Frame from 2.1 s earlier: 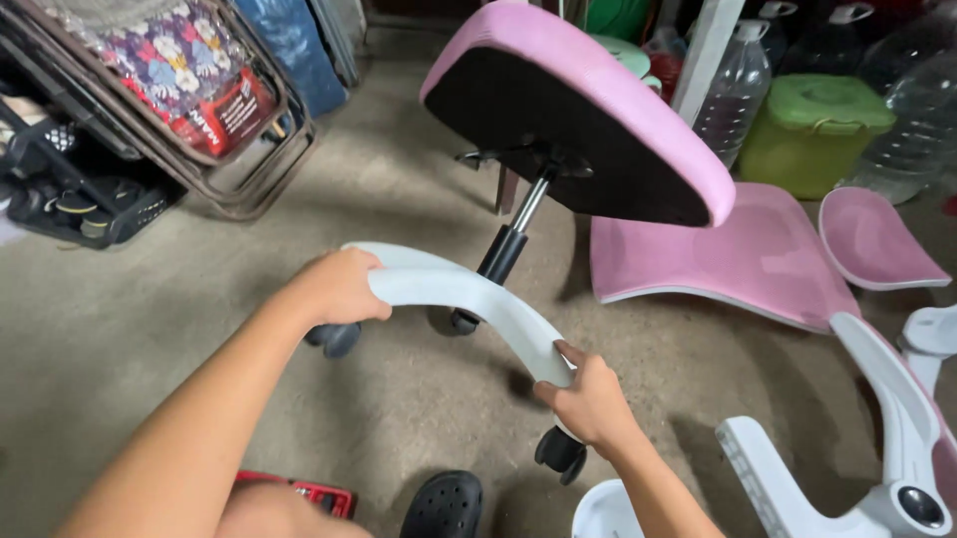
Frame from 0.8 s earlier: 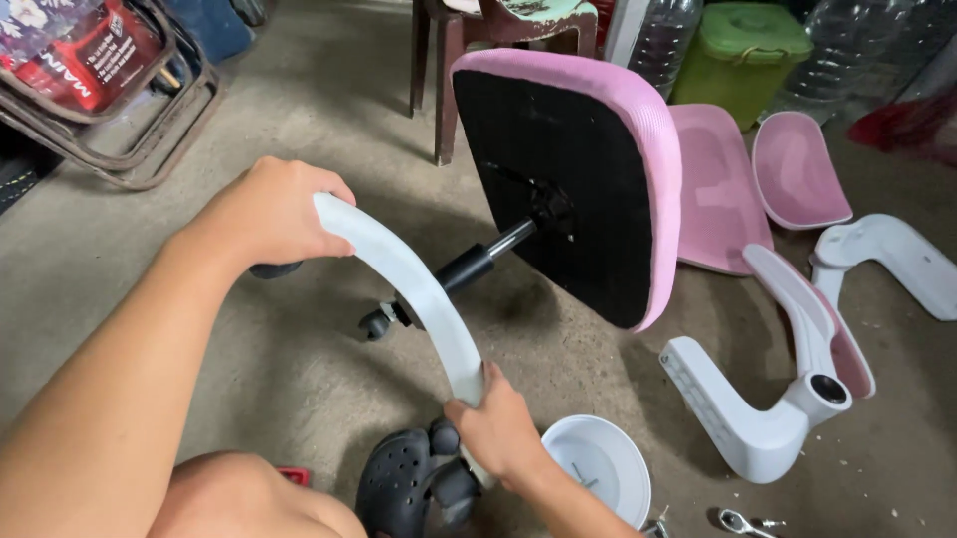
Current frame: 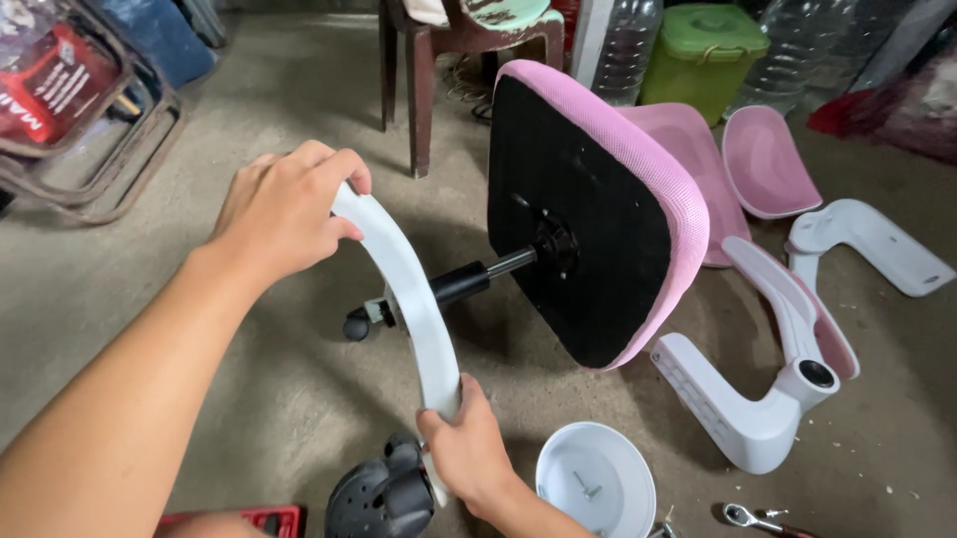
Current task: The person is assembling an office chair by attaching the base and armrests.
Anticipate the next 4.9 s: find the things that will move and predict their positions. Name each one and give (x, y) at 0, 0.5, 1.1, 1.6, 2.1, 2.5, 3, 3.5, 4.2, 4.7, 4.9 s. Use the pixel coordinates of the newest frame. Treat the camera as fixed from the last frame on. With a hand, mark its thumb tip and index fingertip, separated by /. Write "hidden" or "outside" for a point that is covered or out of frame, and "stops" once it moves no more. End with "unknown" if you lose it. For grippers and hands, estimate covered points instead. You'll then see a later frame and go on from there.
pink office chair seat with white wheeled base: (526, 256) (519, 255) (521, 247) (555, 242) (622, 255) (575, 252) (557, 252) (581, 264) (554, 258) stops
white armrest with pink pad: (778, 403) (778, 403) (778, 403) (778, 403) (778, 403) (801, 380) (804, 390) outside (766, 166) (748, 202) (752, 191)
left hand: (360, 229)/(359, 189) (346, 214)/(351, 179) (359, 227)/(367, 174) (540, 282)/(521, 257) (601, 271)/(615, 259) (542, 214)/(569, 207) (517, 241)/(522, 250) (644, 206)/(641, 168) (571, 122)/(570, 121) (570, 144)/(569, 127) (572, 141)/(573, 127)
right hand: (422, 411)/(444, 377) (389, 404)/(411, 373) (406, 390)/(432, 387) (550, 456)/(584, 477) (615, 438)/(641, 451) (716, 417)/(746, 370) (707, 411)/(731, 384) (831, 294)/(907, 255) (619, 179)/(665, 156) (632, 180)/(668, 187) (640, 223)/(658, 183)

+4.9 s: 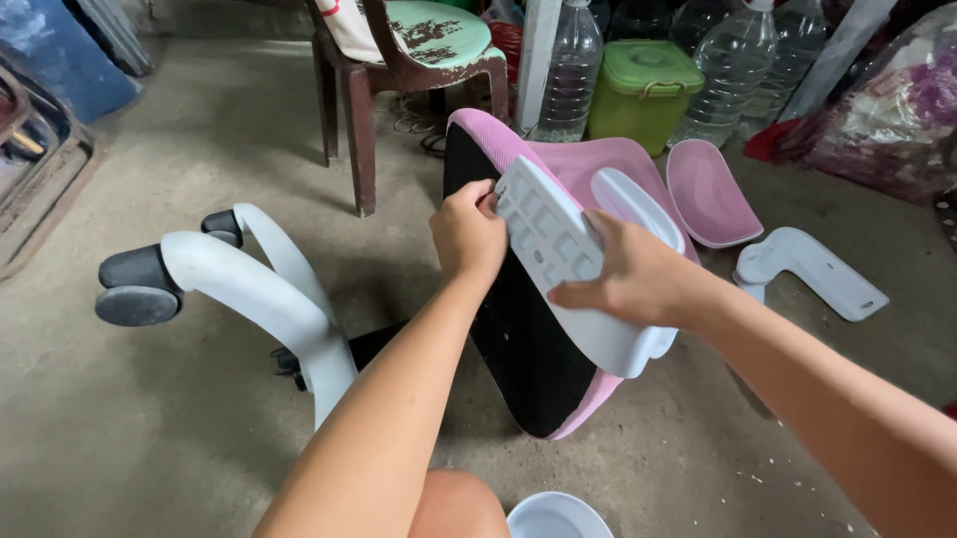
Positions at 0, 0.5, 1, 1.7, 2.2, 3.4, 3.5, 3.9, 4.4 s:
white armrest with pink pad: (628, 306) (663, 287) (652, 283) (629, 272) (620, 268) (617, 253) (607, 253) (603, 248) (598, 246)
small metal bolt: hidden (461, 207) (480, 206) (508, 204) (515, 218) hidden hidden hidden (525, 252)
left hand: (489, 196)/(491, 180) (455, 197)/(454, 203) (508, 209)/(501, 222) (516, 208)/(499, 215) (518, 219)/(505, 223) (549, 271)/(528, 262) (553, 276)/(533, 254) (554, 270)/(532, 251) (534, 254)/(523, 246)
right hand: (549, 296)/(572, 246) (573, 323)/(587, 215) (577, 336)/(593, 232) (585, 318)/(605, 203) (590, 326)/(595, 203) (627, 322)/(611, 207) (628, 322)/(606, 209) (609, 309)/(602, 194) (606, 305)/(602, 194)

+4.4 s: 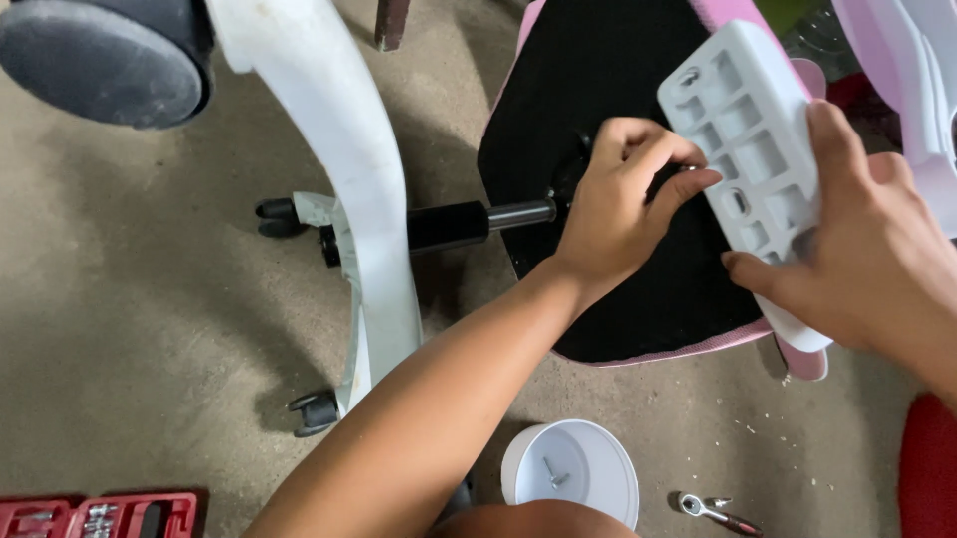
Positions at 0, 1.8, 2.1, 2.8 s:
white armrest with pink pad: (770, 187) (820, 193) (780, 209) (777, 202)
small metal bolt: (697, 169) (642, 103) (648, 86) (689, 89)
left hand: (714, 176)/(695, 158) (657, 95)/(647, 99) (661, 82)/(647, 75) (651, 106)/(677, 83)
right hand: (752, 267)/(832, 117) (782, 282)/(867, 116) (745, 287)/(832, 144) (743, 286)/(829, 136)

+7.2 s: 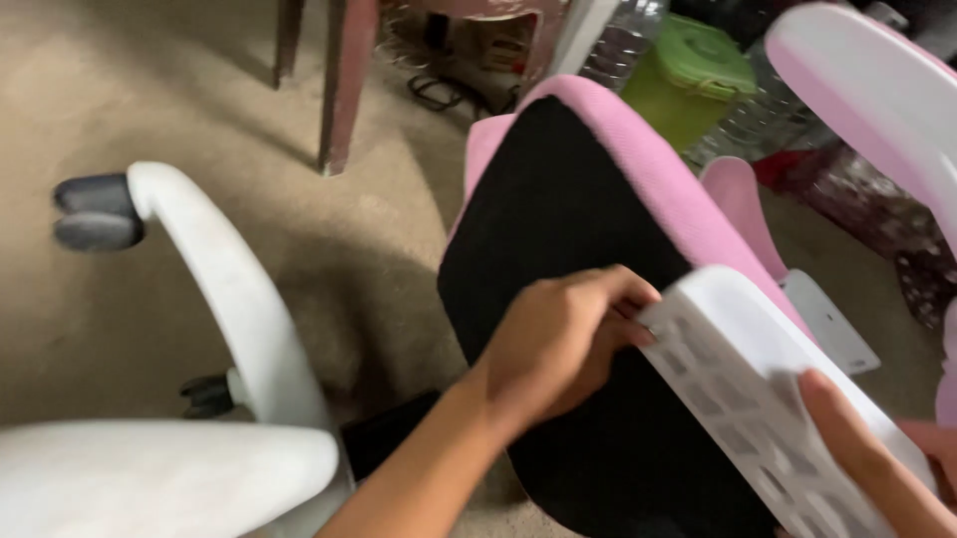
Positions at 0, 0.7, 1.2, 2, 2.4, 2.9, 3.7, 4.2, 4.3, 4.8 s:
white armrest with pink pad: (785, 411) (803, 425) (808, 400) (811, 428) (800, 422) (796, 413) (828, 429) (845, 438) (845, 441) (830, 407)
small metal bolt: hidden (672, 314) (675, 290) (684, 311) (684, 309) (684, 299) (648, 289) (656, 287) (653, 287) hidden
left hand: (638, 328)/(647, 314) (665, 323)/(684, 298) (675, 296)/(696, 266) (668, 317)/(698, 287) (667, 309)/(672, 278) (671, 301)/(669, 288) (646, 301)/(650, 289) (648, 301)/(646, 298) (641, 306)/(644, 303) (654, 292)/(633, 289)
right hand: (873, 449)/(864, 352) (816, 529)/(829, 363) (807, 508)/(840, 327) (778, 504)/(813, 337) (792, 519)/(841, 352) (764, 502)/(846, 355) (727, 497)/(783, 332) (742, 504)/(794, 331) (739, 503)/(800, 333) (725, 467)/(788, 328)

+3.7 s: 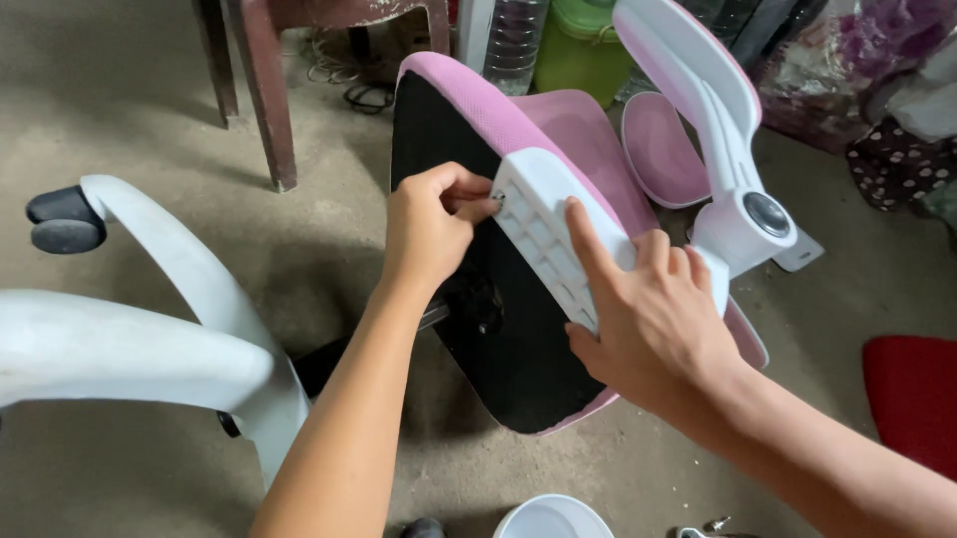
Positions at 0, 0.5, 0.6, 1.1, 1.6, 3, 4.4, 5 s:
white armrest with pink pad: (628, 262) (637, 263) (635, 265) (626, 245) (698, 267) (637, 276) (640, 296) (640, 286)
metal hex key: hidden hidden hidden outside outside hidden (553, 214) (507, 204)
left hand: (499, 208)/(498, 198) (494, 206)/(493, 204) (493, 212)/(494, 209) (498, 198)/(487, 202) (555, 231)/(565, 180) (576, 243)/(594, 194) (557, 220)/(552, 191) (492, 177)/(497, 165)
right hand: (579, 336)/(576, 198) (588, 337)/(578, 193) (584, 337)/(577, 192) (579, 317)/(569, 191) (574, 292)/(560, 204) (710, 470)/(714, 462) (581, 196)/(591, 172) (564, 278)/(593, 151)

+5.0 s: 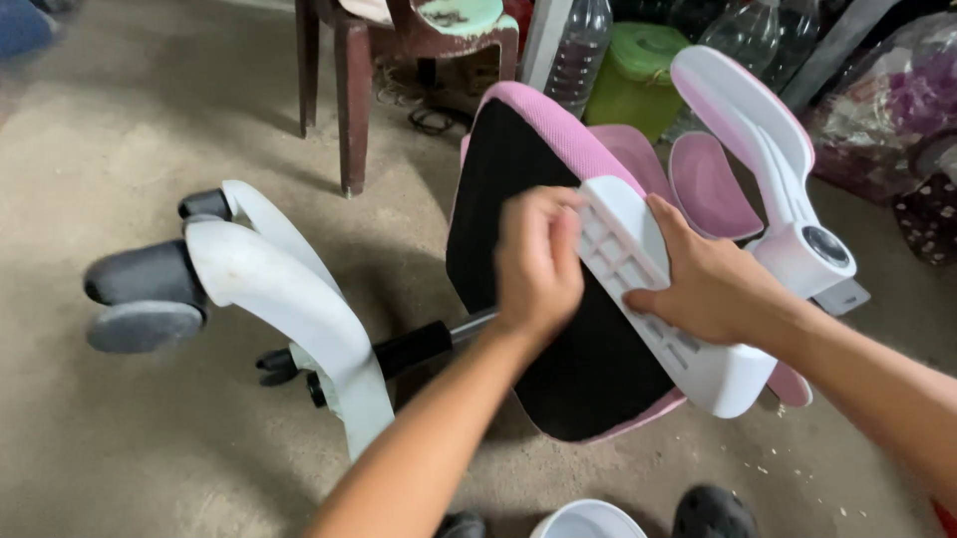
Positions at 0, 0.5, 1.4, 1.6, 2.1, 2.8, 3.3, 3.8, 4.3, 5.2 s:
white armrest with pink pad: (695, 321) (676, 316) (679, 315) (679, 313) (678, 317) (674, 313) stops
metal hex key: (562, 233) (528, 223) (537, 228) (539, 227) (541, 228) (533, 223) (528, 219) (533, 220) (538, 221) hidden
left hand: (568, 211)/(572, 201) (532, 227)/(526, 221) (545, 224)/(533, 226) (545, 232)/(536, 227) (548, 232)/(540, 230) (549, 208)/(527, 243) (542, 222)/(527, 235) (537, 208)/(523, 260) (539, 226)/(536, 213) (540, 206)/(528, 234)

